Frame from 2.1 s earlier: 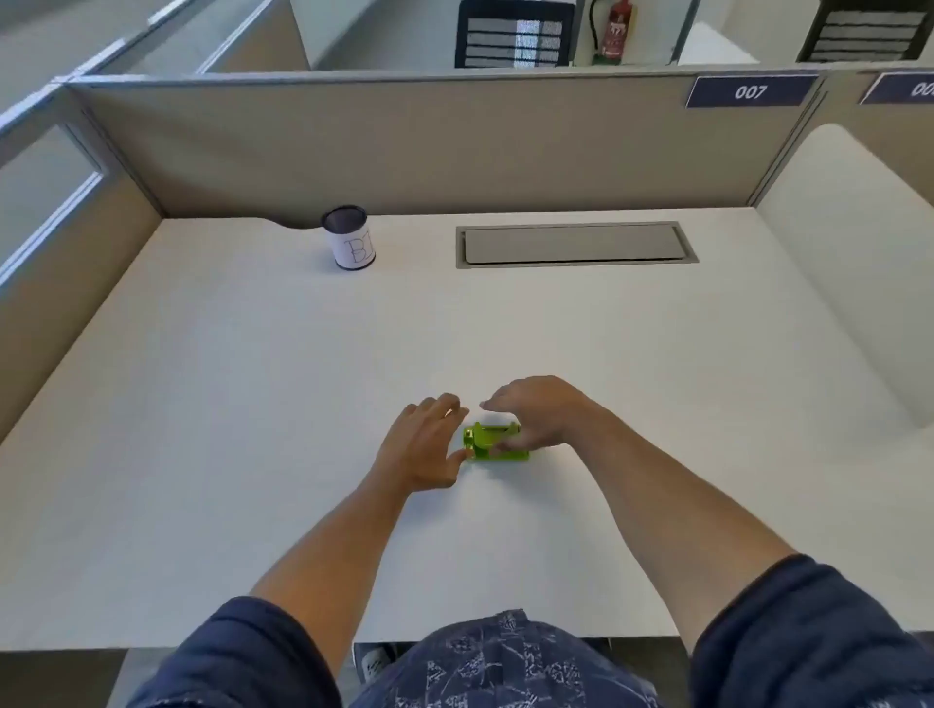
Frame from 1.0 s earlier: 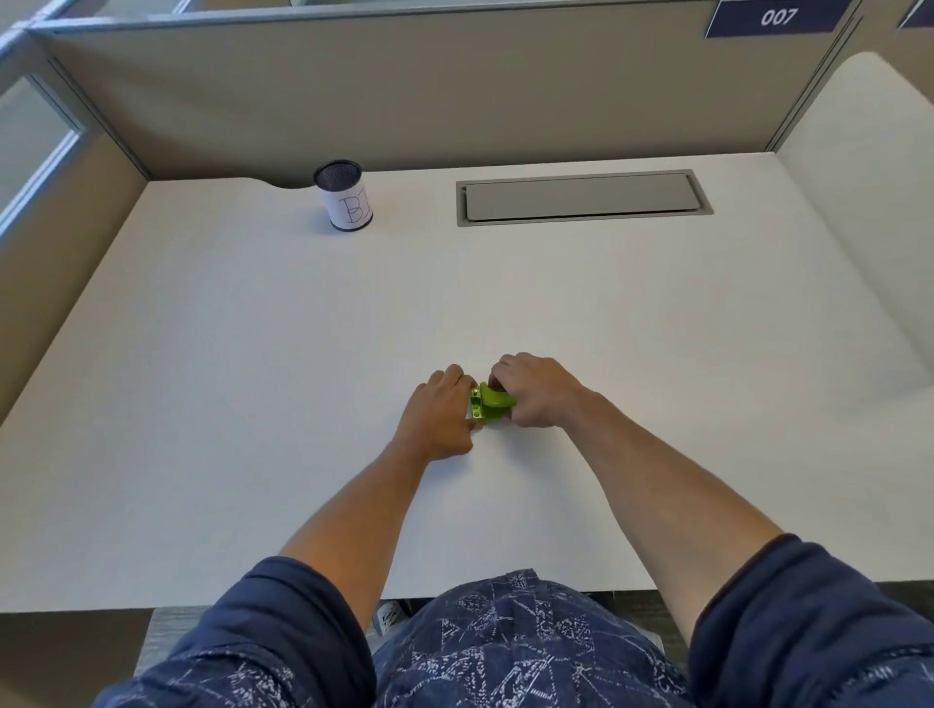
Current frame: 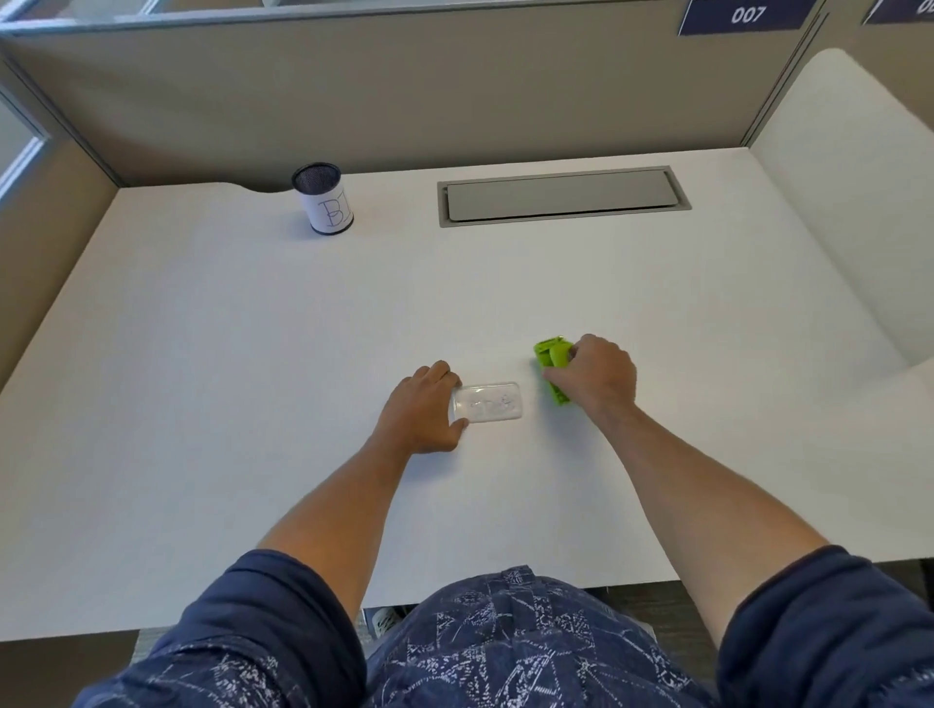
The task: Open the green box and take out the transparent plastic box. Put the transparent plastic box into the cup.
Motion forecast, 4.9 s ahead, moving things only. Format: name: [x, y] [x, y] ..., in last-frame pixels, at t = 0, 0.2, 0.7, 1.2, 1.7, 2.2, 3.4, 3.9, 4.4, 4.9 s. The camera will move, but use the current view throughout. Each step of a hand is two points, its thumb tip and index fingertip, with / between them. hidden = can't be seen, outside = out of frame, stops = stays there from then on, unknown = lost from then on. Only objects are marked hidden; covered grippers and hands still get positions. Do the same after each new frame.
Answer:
green hole punch (box): [558, 369] [585, 381] [598, 392] [605, 386] stops
transparent plastic tray: [486, 403] [487, 403] [491, 406] [490, 397] [465, 329] [412, 249] [310, 177] [309, 176] [344, 153] [421, 231]
left hand: [467, 421]/[456, 386] [467, 423]/[458, 390] [469, 428]/[455, 398] [467, 415]/[455, 383] [443, 353]/[430, 323] [366, 252]/[347, 228] [335, 190]/[304, 174] [333, 192]/[304, 175] [359, 203]/[286, 154] [402, 250]/[385, 208]
right hand: [552, 375]/[571, 367] [582, 386]/[600, 382] [593, 402]/[612, 393] [527, 358]/[541, 362] [496, 331]/[491, 338] [436, 257]/[431, 263] [327, 171]/[326, 177] [328, 170]/[326, 176] [373, 153]/[369, 154] [449, 235]/[451, 214]

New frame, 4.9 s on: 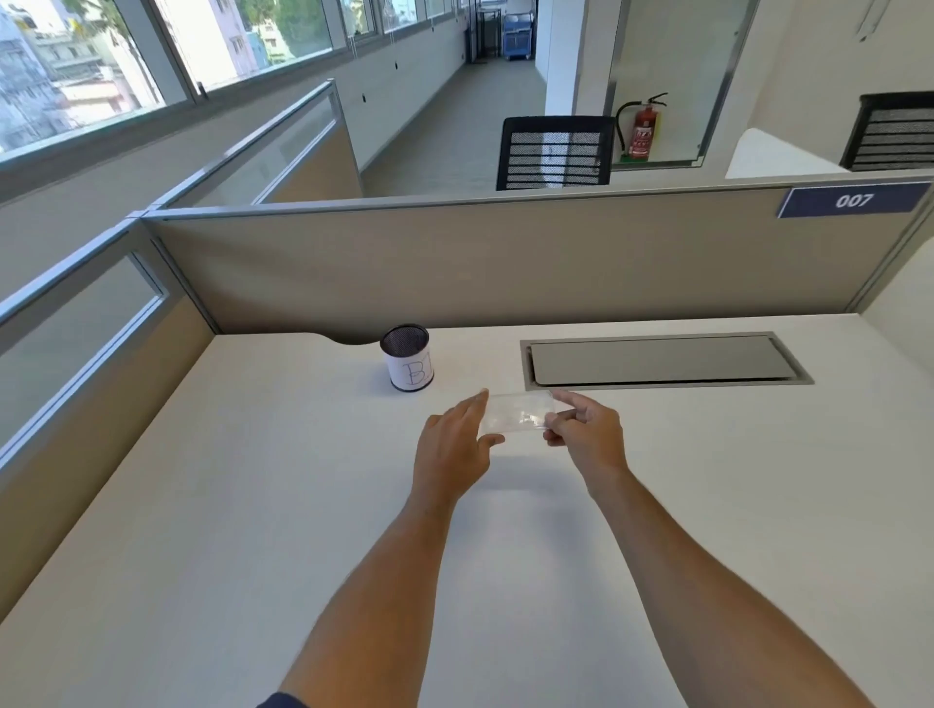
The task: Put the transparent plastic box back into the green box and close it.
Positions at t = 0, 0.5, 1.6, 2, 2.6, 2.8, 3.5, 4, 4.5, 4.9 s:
green hole punch (box): [765, 636] [765, 636] [765, 636] [765, 636] [757, 675] [747, 665] [596, 625] [590, 633] [580, 633] [581, 635]
transparent plastic tray: [520, 413] [572, 534] [603, 645] [607, 647] [607, 645] [607, 644] [565, 640] [564, 644] hidden hidden
left hand: [499, 435]/[481, 387] [554, 559]/[532, 506] [594, 694]/[575, 621] [595, 691]/[573, 619] [594, 687]/[572, 618] [594, 686]/[573, 618] [595, 689]/[572, 611] [587, 687]/[568, 619] stops
right hand: [552, 420]/[553, 395] [615, 541]/[606, 510] [652, 641]/[650, 633] [694, 610]/[752, 571] [761, 661]/[760, 650] [750, 643]/[749, 632] [614, 655]/[605, 634] [602, 656]/[602, 642] [593, 654]/[594, 638] [594, 655]/[597, 643]

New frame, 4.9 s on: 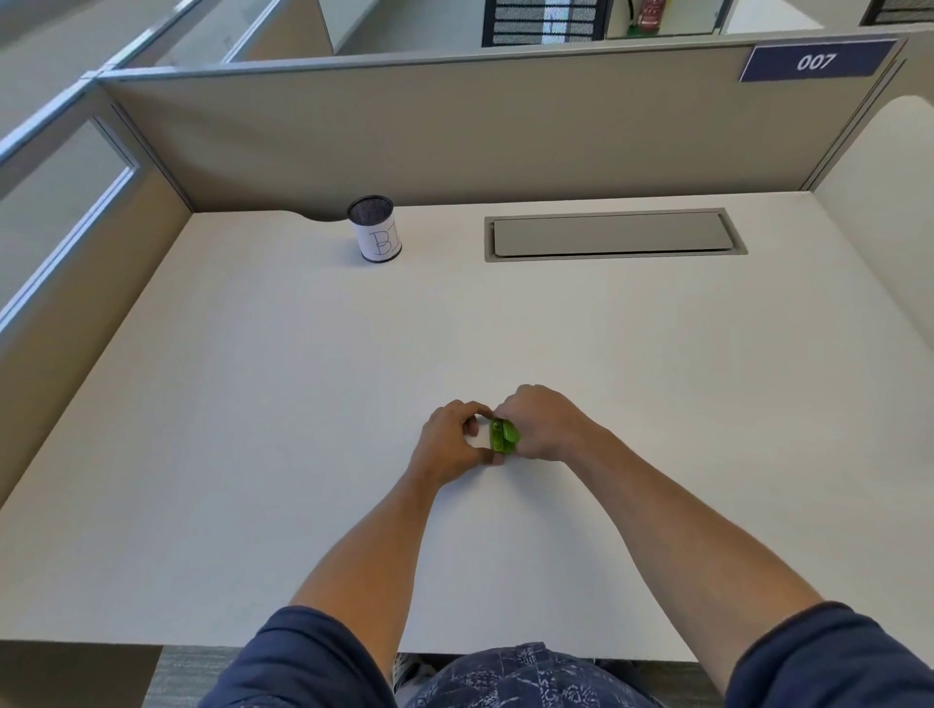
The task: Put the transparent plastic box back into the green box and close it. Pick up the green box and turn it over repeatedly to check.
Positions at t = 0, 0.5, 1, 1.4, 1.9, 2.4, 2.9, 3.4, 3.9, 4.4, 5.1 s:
green hole punch (box): [506, 435] [525, 432] [527, 433] [526, 435] [530, 431] [531, 413] [531, 414] [532, 408] [532, 405] [533, 401] [512, 385]
left hand: [506, 462]/[495, 421] [503, 462]/[495, 421] [503, 449]/[496, 419] [505, 449]/[497, 419] [480, 445]/[498, 421] [488, 430]/[497, 407] [475, 426]/[499, 399] [489, 416]/[502, 390] [494, 395]/[498, 388] [493, 386]/[499, 377] [482, 397]/[486, 366]
right hand: [511, 441]/[514, 434] [545, 457]/[533, 419] [544, 459]/[530, 422] [544, 457]/[533, 417] [546, 453]/[543, 424] [565, 412]/[558, 397] [564, 398]/[554, 399] [553, 384]/[556, 401] [562, 402]/[555, 406] [564, 401]/[559, 406] [544, 387]/[542, 375]

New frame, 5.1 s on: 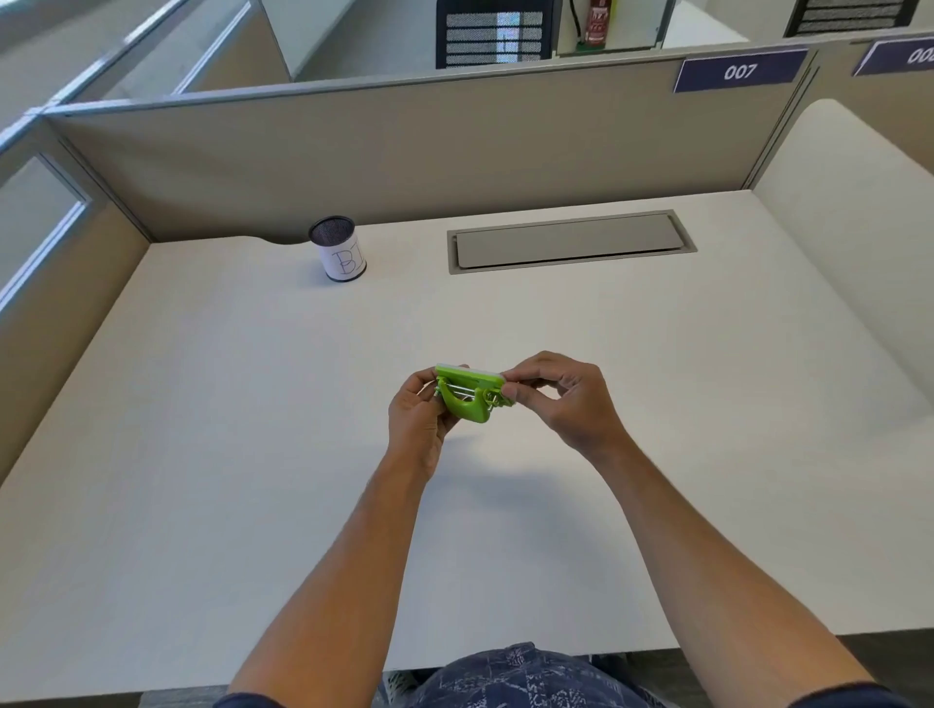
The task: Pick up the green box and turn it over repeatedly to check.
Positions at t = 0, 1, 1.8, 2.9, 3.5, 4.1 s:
green hole punch (box): [471, 393] [482, 404] [493, 392] [510, 397] [509, 389] [512, 385]
left hand: [450, 407]/[452, 376] [444, 413]/[452, 389] [453, 398]/[460, 379] [491, 375]/[500, 363] [489, 369]/[493, 357] [493, 367]/[499, 359]
right hand: [507, 392]/[504, 380] [520, 411]/[508, 395] [529, 379]/[524, 389] [528, 375]/[506, 356] [537, 376]/[525, 360] [541, 375]/[538, 359]

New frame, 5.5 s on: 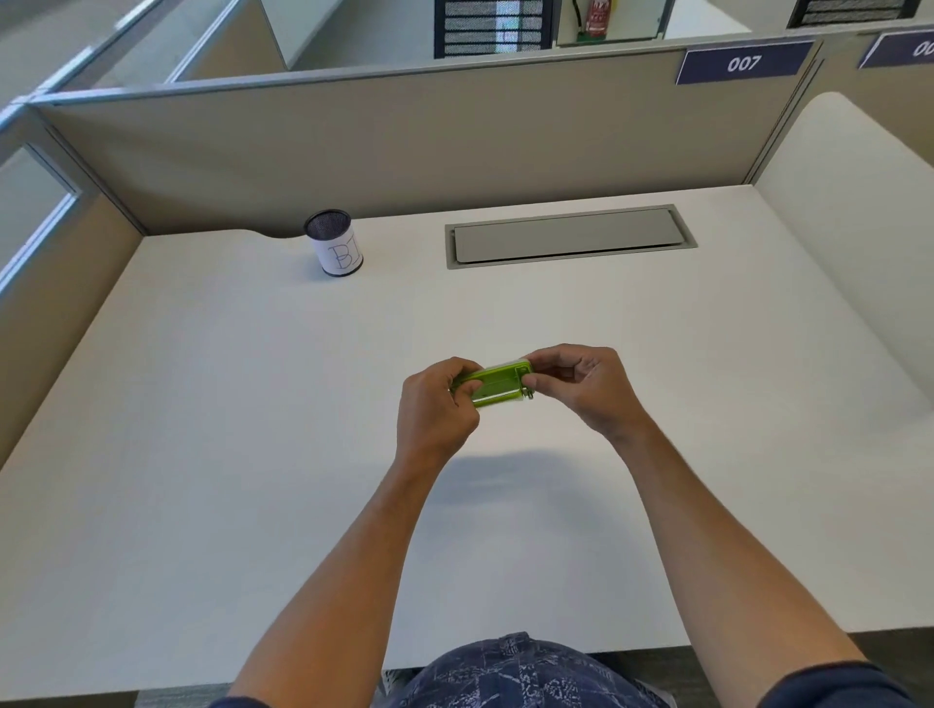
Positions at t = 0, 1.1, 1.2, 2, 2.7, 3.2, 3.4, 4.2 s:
green hole punch (box): [493, 384] [506, 388] [505, 377] [494, 402] [503, 408] [508, 406] [504, 411] [500, 437]
left hand: [464, 387]/[480, 376] [498, 374]/[488, 374] [497, 366]/[478, 359] [513, 425]/[494, 380] [515, 436]/[506, 387] [468, 410]/[474, 403] [464, 416]/[468, 407] [474, 458]/[482, 433]
right hand: [527, 382]/[524, 363] [546, 389]/[533, 377] [542, 391]/[536, 376] [518, 426]/[521, 371] [528, 413]/[517, 375] [532, 431]/[530, 387] [535, 433]/[529, 388] [524, 445]/[530, 440]

